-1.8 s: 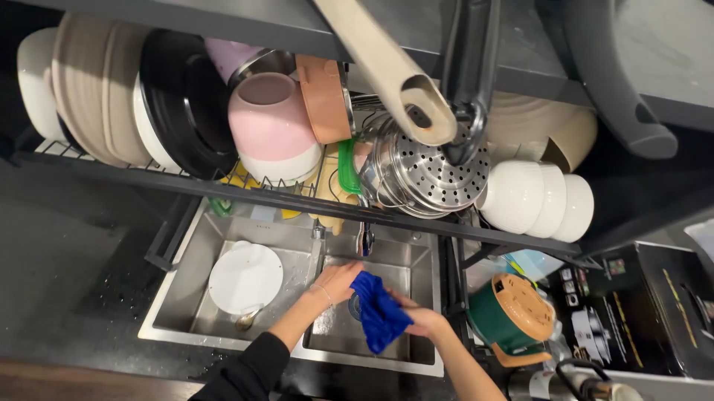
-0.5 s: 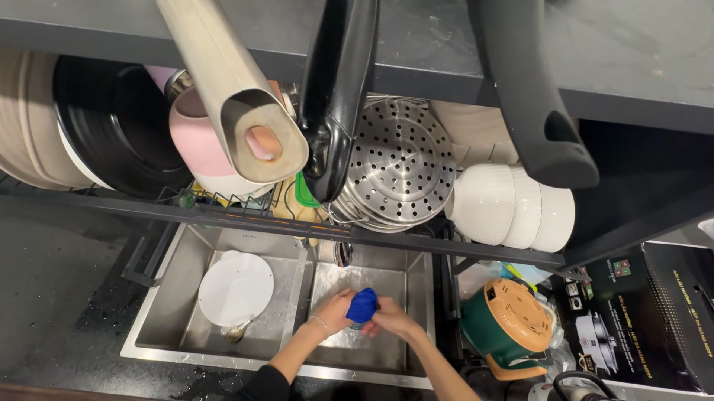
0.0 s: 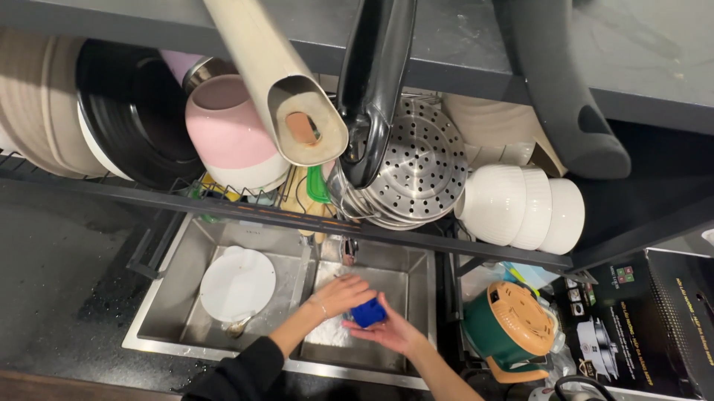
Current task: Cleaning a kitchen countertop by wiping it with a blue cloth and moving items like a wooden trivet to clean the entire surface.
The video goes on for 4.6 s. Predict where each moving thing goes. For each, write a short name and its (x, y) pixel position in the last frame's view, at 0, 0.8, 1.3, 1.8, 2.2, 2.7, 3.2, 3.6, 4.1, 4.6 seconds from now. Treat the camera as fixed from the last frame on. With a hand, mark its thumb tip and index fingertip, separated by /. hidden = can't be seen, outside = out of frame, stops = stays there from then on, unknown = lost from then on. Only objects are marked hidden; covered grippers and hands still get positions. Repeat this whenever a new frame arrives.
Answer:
blue cloth: (368, 312) (361, 306) (365, 297) (376, 307) (382, 317) (369, 299) (372, 319) (377, 323) (372, 306) (368, 306)
left hand: (364, 299)/(370, 296) (351, 315)/(350, 311) (355, 294)/(361, 282) (368, 309)/(375, 276) (393, 307)/(368, 302) (361, 311)/(356, 305) (358, 311)/(368, 296) (396, 302)/(376, 299) (356, 301)/(357, 305) (366, 318)/(362, 305)
right hand: (381, 292)/(355, 307) (364, 309)/(366, 301) (353, 312)/(357, 309) (376, 307)/(361, 311) (367, 329)/(378, 331) (376, 301)/(375, 292) (373, 318)/(356, 322) (367, 331)/(358, 330) (365, 310)/(380, 316) (372, 308)/(376, 310)

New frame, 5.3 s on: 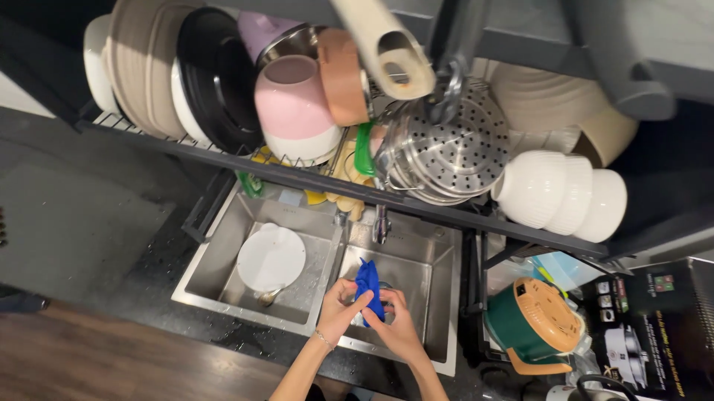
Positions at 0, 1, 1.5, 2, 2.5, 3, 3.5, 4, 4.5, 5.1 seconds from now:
blue cloth: (368, 292) (120, 358) (39, 306) (60, 241) outside outside outside outside outside outside
left hand: (370, 294)/(360, 296) (67, 335)/(111, 323) outside outside outside outside outside outside outside outside
right hand: (365, 312)/(370, 299) (174, 324)/(182, 319) (99, 266)/(107, 269) (84, 210)/(101, 208) (45, 219)/(52, 231) outside outside outside outside/(8, 241) (30, 221)/(44, 225)

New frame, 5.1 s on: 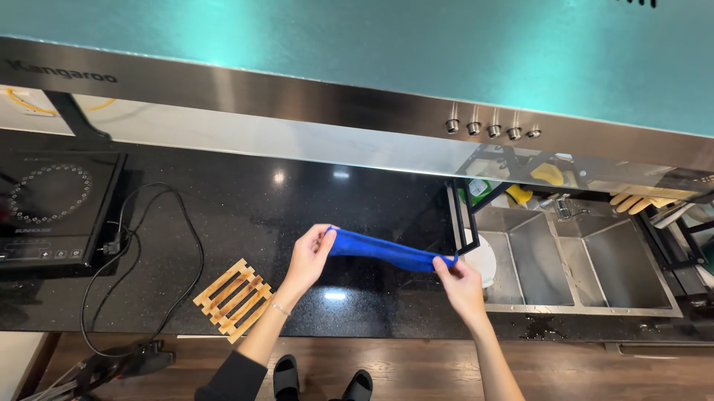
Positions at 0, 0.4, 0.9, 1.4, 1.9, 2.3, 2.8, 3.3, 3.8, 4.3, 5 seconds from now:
blue cloth: (386, 252) (362, 310) (361, 315) (361, 311) (358, 313) (332, 310) (334, 315) (346, 305) (345, 293) (333, 303) (444, 392)
left hand: (332, 233)/(339, 229) (319, 338)/(323, 335) (329, 289)/(328, 290) (326, 299)/(311, 291) (324, 300)/(317, 295) (316, 303)/(321, 299) (330, 304)/(332, 300) (346, 302)/(348, 296) (336, 296)/(342, 285) (298, 310)/(296, 288) (247, 299)/(248, 281)
right hand: (436, 261)/(437, 262) (402, 365)/(400, 354) (396, 306)/(399, 309) (392, 307)/(410, 301) (384, 301)/(390, 302) (319, 313)/(330, 293) (329, 313)/(335, 307) (349, 303)/(353, 302) (348, 303)/(348, 296) (352, 298)/(359, 289) (463, 385)/(474, 382)

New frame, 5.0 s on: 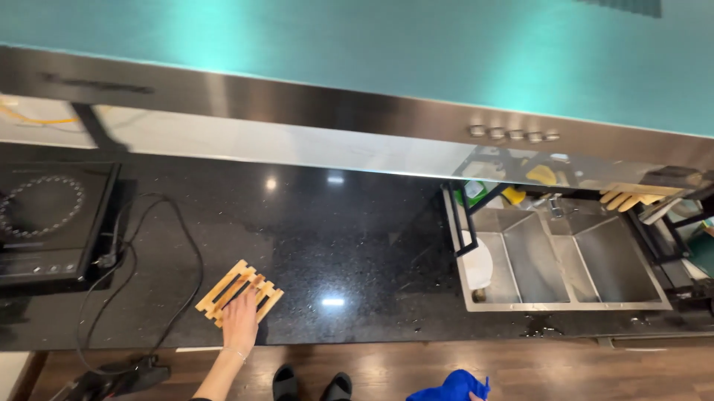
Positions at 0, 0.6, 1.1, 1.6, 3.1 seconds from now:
blue cloth: (453, 389) (470, 383) (468, 379) (445, 354) (132, 265)
slatted wooden trivet: (239, 296) (243, 289) (394, 284) (408, 294) hidden
black induction cooktop with cord: (39, 221) (39, 221) (39, 221) (39, 221) (53, 222)
left hand: (250, 306)/(251, 288) (257, 298)/(245, 286) (386, 299)/(397, 283) (405, 304)/(414, 290) outside
right hand: (472, 381)/(482, 377) (492, 379)/(495, 378) (492, 375)/(493, 371) (464, 357)/(474, 346) (84, 234)/(130, 235)

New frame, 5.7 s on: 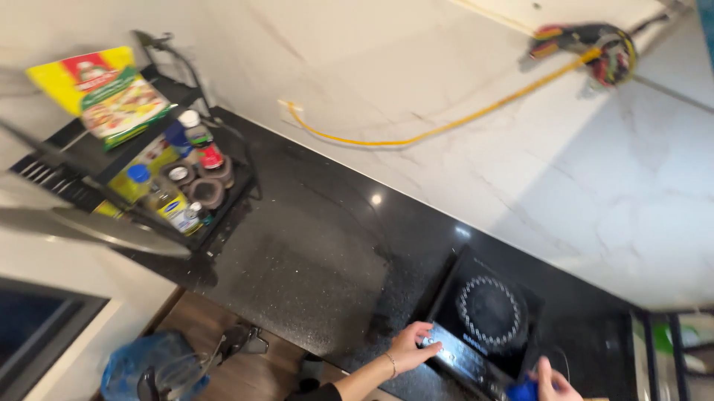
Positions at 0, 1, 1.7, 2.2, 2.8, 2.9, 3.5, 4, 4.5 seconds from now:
blue cloth: (522, 391) (317, 386) (242, 334) (233, 302) (258, 312) (258, 315) (223, 292) (232, 260) (234, 255)
left hand: (441, 345)/(432, 329) (323, 380)/(329, 372) (243, 312)/(259, 310) (244, 285)/(251, 284) (266, 291)/(272, 294) (262, 296)/(272, 297) (221, 266)/(227, 261) (213, 286)/(211, 275) (169, 315)/(177, 311)
right hand: (541, 359)/(529, 374) (336, 400)/(340, 381) (285, 331)/(262, 320) outside/(362, 378) (365, 390)/(353, 369) (332, 390)/(332, 381) (226, 290)/(231, 287) (234, 262)/(256, 247) (205, 262)/(220, 239)

